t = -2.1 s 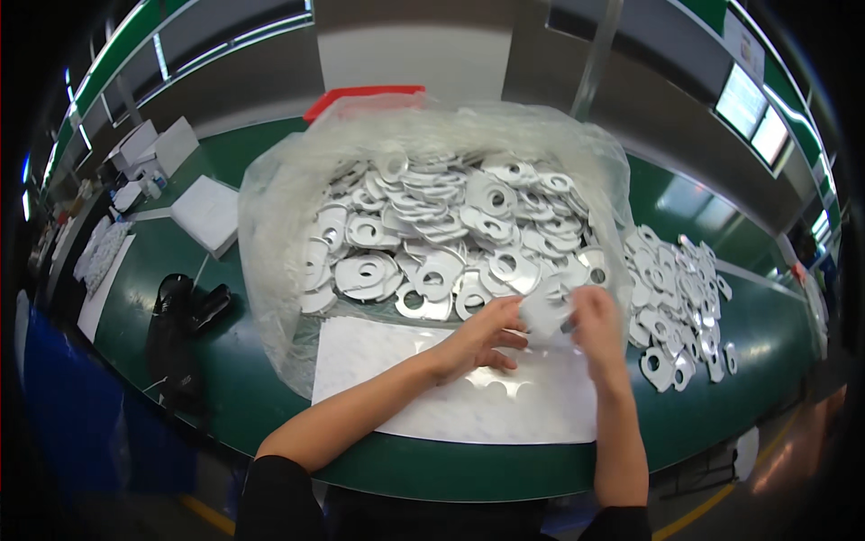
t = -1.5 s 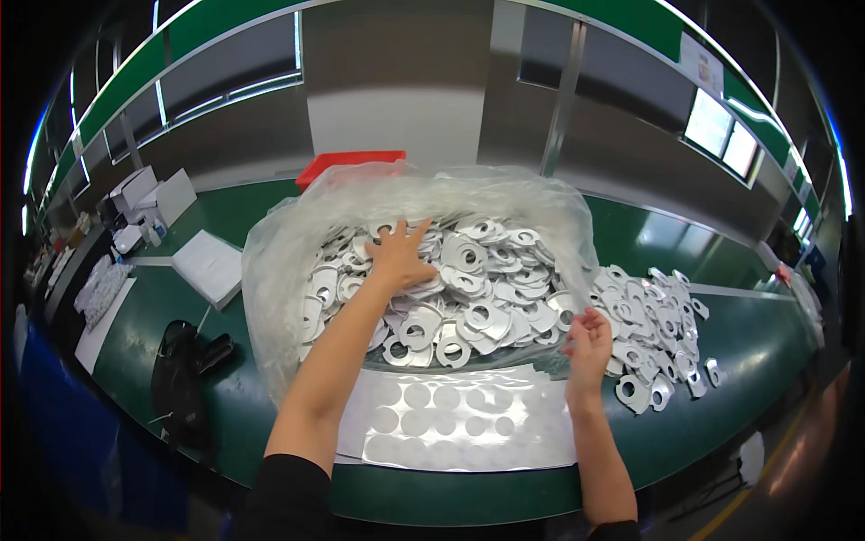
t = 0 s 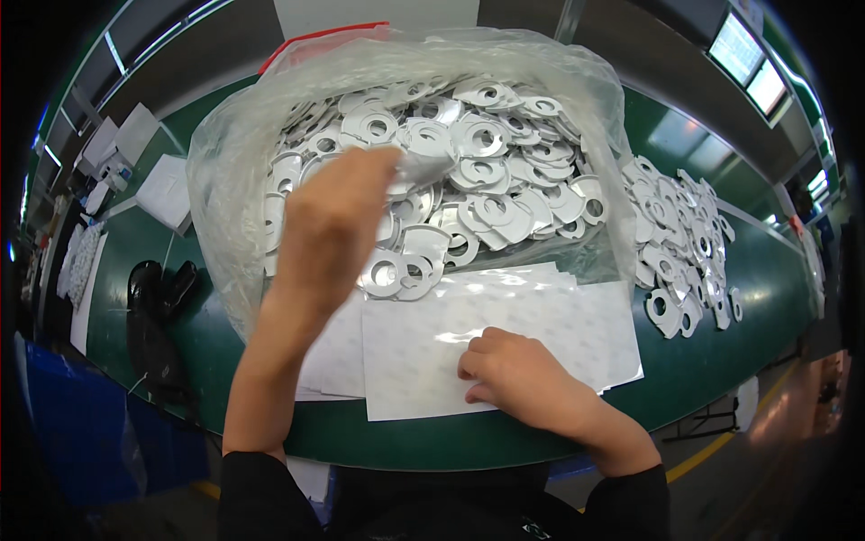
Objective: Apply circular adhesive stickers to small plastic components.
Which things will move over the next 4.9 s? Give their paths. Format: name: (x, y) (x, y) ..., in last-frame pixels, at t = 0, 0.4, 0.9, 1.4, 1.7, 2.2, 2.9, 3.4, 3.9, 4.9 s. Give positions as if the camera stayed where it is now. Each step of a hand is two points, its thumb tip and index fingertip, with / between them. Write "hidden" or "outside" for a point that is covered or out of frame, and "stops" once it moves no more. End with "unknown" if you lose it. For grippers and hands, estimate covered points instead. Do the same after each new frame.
white plastic plate with hole: (419, 168) (471, 289) (488, 271) (483, 279) (482, 280) (482, 281) (483, 281) (481, 282) (490, 288) (491, 297)
translucent ring sticker: hidden hidden hidden (494, 259) (487, 265) (486, 266) (486, 266) (481, 267) (491, 275) (498, 283)
left hand: (385, 180)/(391, 166) (461, 250)/(458, 268) (494, 276)/(495, 249) (451, 241)/(506, 259) (454, 240)/(509, 263) (454, 241)/(507, 265) (462, 241)/(504, 267) (487, 272)/(501, 267) (495, 285)/(514, 280) (453, 234)/(513, 290)
right hand: (479, 395)/(477, 375) (478, 395)/(477, 378) (526, 453)/(532, 437) (521, 257)/(519, 262) (509, 268)/(508, 275) (508, 268)/(507, 276) (505, 270)/(508, 276) (511, 268)/(509, 251) (516, 268)/(510, 264) (513, 296)/(531, 283)

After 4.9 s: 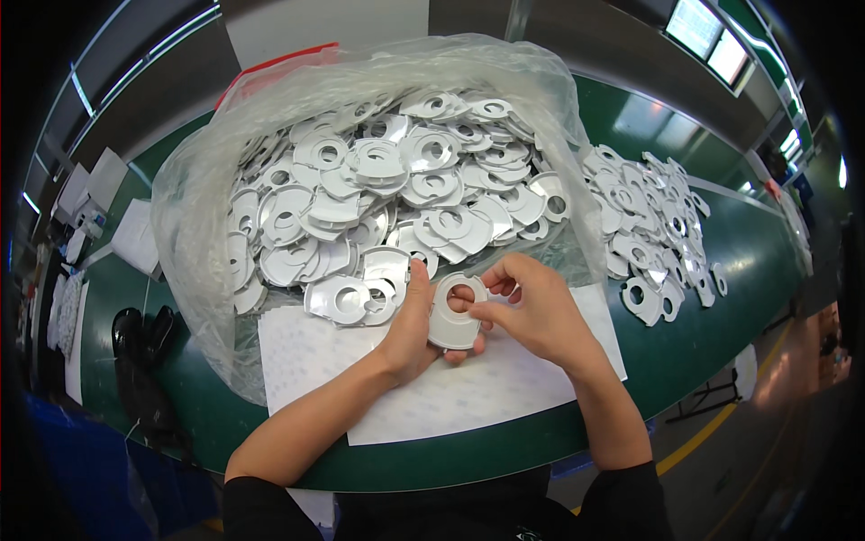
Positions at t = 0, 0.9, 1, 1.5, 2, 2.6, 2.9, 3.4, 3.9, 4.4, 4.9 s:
white plastic plate with hole: (338, 299) (348, 297) (349, 296) (350, 240) (408, 271) (423, 281) (434, 288) stops
translucent ring sticker: hidden hidden hidden hidden hidden (422, 342) (436, 276) stops
left hand: (408, 253)/(478, 301) (348, 320)/(360, 257) (344, 323)/(358, 264) (353, 263)/(346, 214) (379, 240)/(429, 242) (380, 250)/(437, 258) (393, 253)/(452, 276) (396, 254)/(456, 281) (396, 252)/(455, 281) (439, 278)/(448, 285) (437, 285)/(447, 269)
right hand: (479, 307)/(497, 291) (621, 204)/(609, 196) (589, 212)/(582, 203) (443, 355)/(451, 323) (441, 357)/(444, 336) (442, 349)/(441, 329) (465, 276)/(474, 257) (458, 281)/(467, 263) (455, 282)/(465, 269) (461, 291)/(464, 274) (476, 282)/(474, 253)

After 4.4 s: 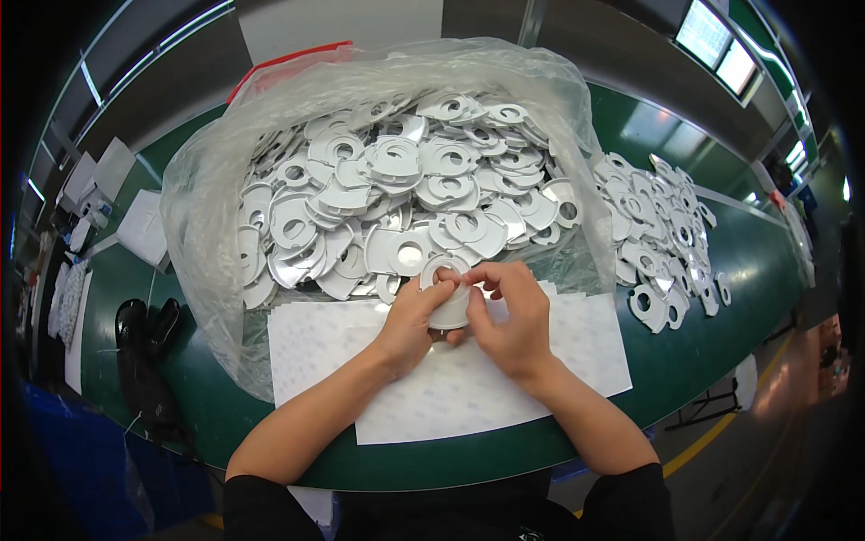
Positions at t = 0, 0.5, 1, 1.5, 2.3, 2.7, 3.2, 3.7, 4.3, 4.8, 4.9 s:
white plastic plate with hole: (446, 293) (447, 296) (459, 307) (465, 314) (473, 296) hidden hidden hidden hidden hidden hidden
white plastic plate with hole: (397, 252) (397, 252) (397, 252) (397, 252) (397, 252) (413, 256) (415, 262) (445, 284) (446, 288) stops
translucent ring sticker: (445, 277) (446, 281) (461, 292) (471, 297) (480, 280) hidden hidden hidden hidden hidden hidden
translucent ring sticker: hidden hidden hidden hidden hidden hidden hidden hidden (456, 298) (450, 279) (450, 280)
left hand: (451, 279)/(459, 287) (450, 286)/(458, 271) (464, 291)/(474, 272) (427, 266)/(473, 266) (438, 259)/(473, 259) (424, 270)/(428, 227) (424, 250)/(438, 209) (409, 248)/(467, 257) (405, 250)/(462, 267) (411, 251)/(473, 278) (411, 251)/(474, 279)
right hand: (473, 293)/(476, 276) (489, 284)/(488, 256) (484, 280)/(483, 284) (463, 303)/(506, 302) (506, 265)/(508, 273) (625, 217)/(625, 208) (424, 398)/(415, 369) (438, 400)/(434, 375) (486, 315)/(493, 301) (473, 280)/(482, 273) (474, 280)/(482, 273)

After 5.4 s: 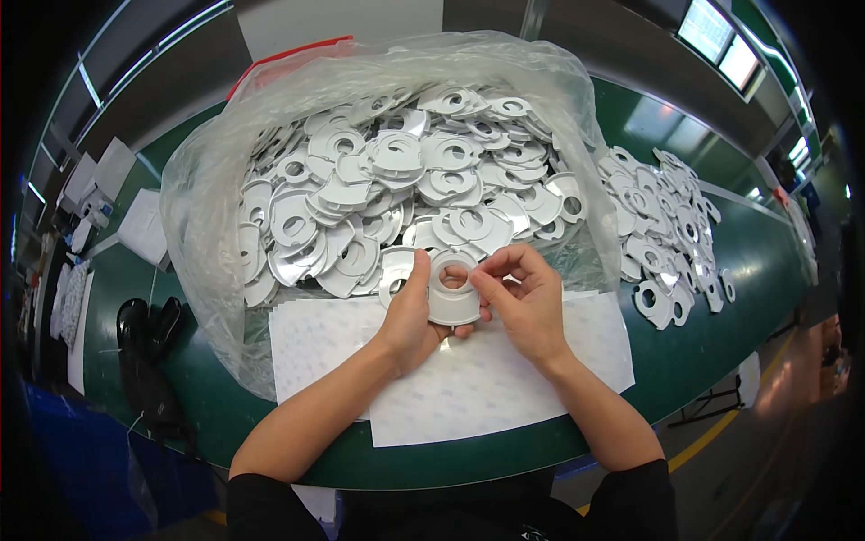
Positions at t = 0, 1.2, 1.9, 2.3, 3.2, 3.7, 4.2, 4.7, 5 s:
white plastic plate with hole: (454, 288) (453, 294) (468, 308) (468, 306) (646, 177) hidden hidden hidden hidden
white plastic plate with hole: (397, 275) (397, 275) (397, 275) (397, 275) (408, 278) (411, 262) (449, 297) (453, 286) (455, 293)
translucent ring sticker: (454, 275) (452, 279) (473, 295) (472, 292) (649, 187) hidden hidden hidden hidden
translucent ring sticker: hidden hidden hidden hidden hidden hidden hidden (428, 455) (468, 271)
left hand: (414, 247)/(478, 276) (456, 283)/(465, 267) (441, 265)/(480, 262) (426, 252)/(474, 259) (418, 279)/(403, 262) (418, 294)/(403, 289) (443, 242)/(456, 286) (418, 253)/(468, 274) (421, 254)/(479, 274)
right hand: (476, 275)/(484, 269) (493, 278)/(490, 255) (484, 275)/(497, 292) (467, 300)/(513, 296) (646, 212)/(632, 209) (430, 410)/(425, 391) (430, 421)/(429, 406) (454, 456)/(461, 442) (496, 279)/(496, 281)

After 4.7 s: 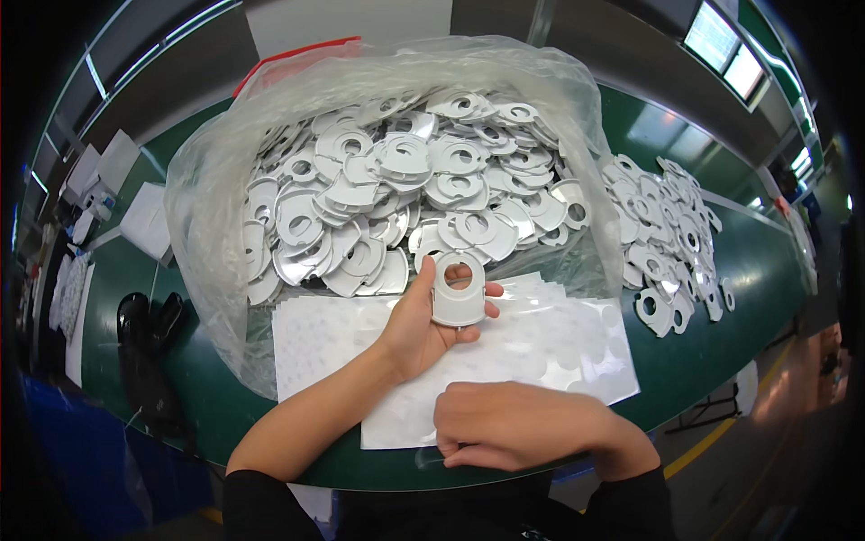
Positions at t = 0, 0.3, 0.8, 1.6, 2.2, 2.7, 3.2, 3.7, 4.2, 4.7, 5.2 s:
white plastic plate with hole: (458, 289) (458, 296) (458, 297) (459, 298) (458, 298) (459, 297) (457, 297) (457, 299) (467, 307) (474, 317) (468, 315)
translucent ring sticker: (430, 457) (474, 275) (462, 284) (461, 283) (461, 283) (460, 283) (457, 283) (456, 284) (468, 293) (481, 304) (477, 301)
left hand: (423, 256)/(472, 278) (426, 257)/(483, 278) (427, 259)/(483, 283) (427, 259)/(480, 282) (426, 259)/(481, 283) (426, 259)/(480, 282) (460, 279)/(483, 287) (461, 290)/(474, 287) (474, 301)/(493, 302) (435, 262)/(505, 312) (428, 247)/(500, 300)
right hand: (455, 458)/(462, 444) (501, 283)/(500, 286) (484, 286)/(484, 294) (482, 287)/(483, 292) (482, 286)/(483, 293) (482, 286)/(483, 293) (481, 287)/(481, 292) (481, 289)/(487, 280) (493, 287)/(486, 282) (480, 292)/(515, 303) (488, 312)/(517, 306)

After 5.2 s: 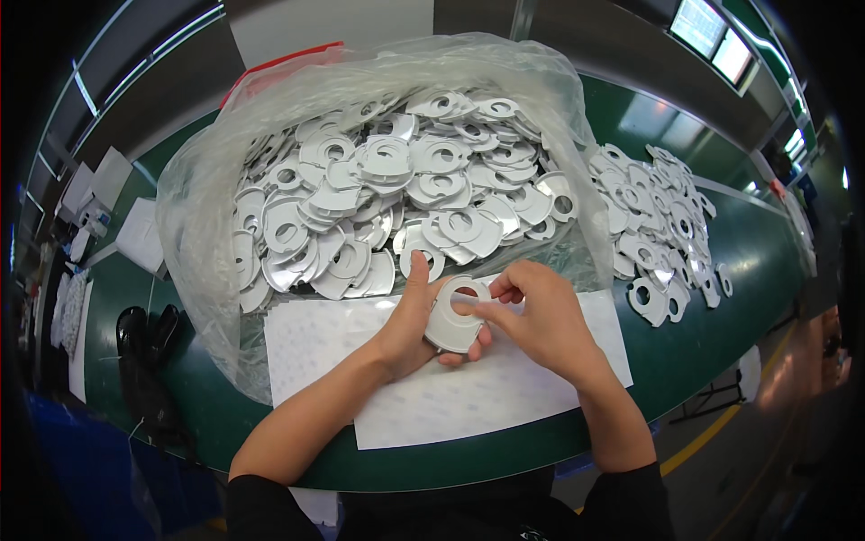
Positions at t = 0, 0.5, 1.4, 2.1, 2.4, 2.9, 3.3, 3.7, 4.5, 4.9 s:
white plastic plate with hole: (457, 314) (483, 275) hidden hidden hidden hidden hidden hidden hidden hidden
white plastic plate with hole: hidden hidden (336, 183) (416, 253) (415, 274) (434, 285) stops
translucent ring sticker: (465, 299) (494, 258) hidden hidden hidden hidden hidden hidden hidden hidden
translucent ring sticker: hidden hidden hidden hidden hidden (454, 269) (436, 273) stops
left hand: (412, 247)/(488, 297) (435, 245)/(468, 261) (327, 217)/(315, 209) (404, 267)/(429, 246) (377, 245)/(419, 256) (394, 247)/(452, 270) (396, 248)/(455, 275) (395, 248)/(452, 276) (406, 250)/(450, 277) (434, 279)/(444, 277)
right hand: (476, 309)/(505, 302) (526, 244)/(522, 253) (418, 361)/(422, 333) (442, 359)/(446, 332) (444, 363)/(445, 351) (478, 282)/(478, 282) (460, 275)/(458, 280) (459, 275)/(457, 279) (456, 276)/(455, 280) (452, 280)/(452, 278)

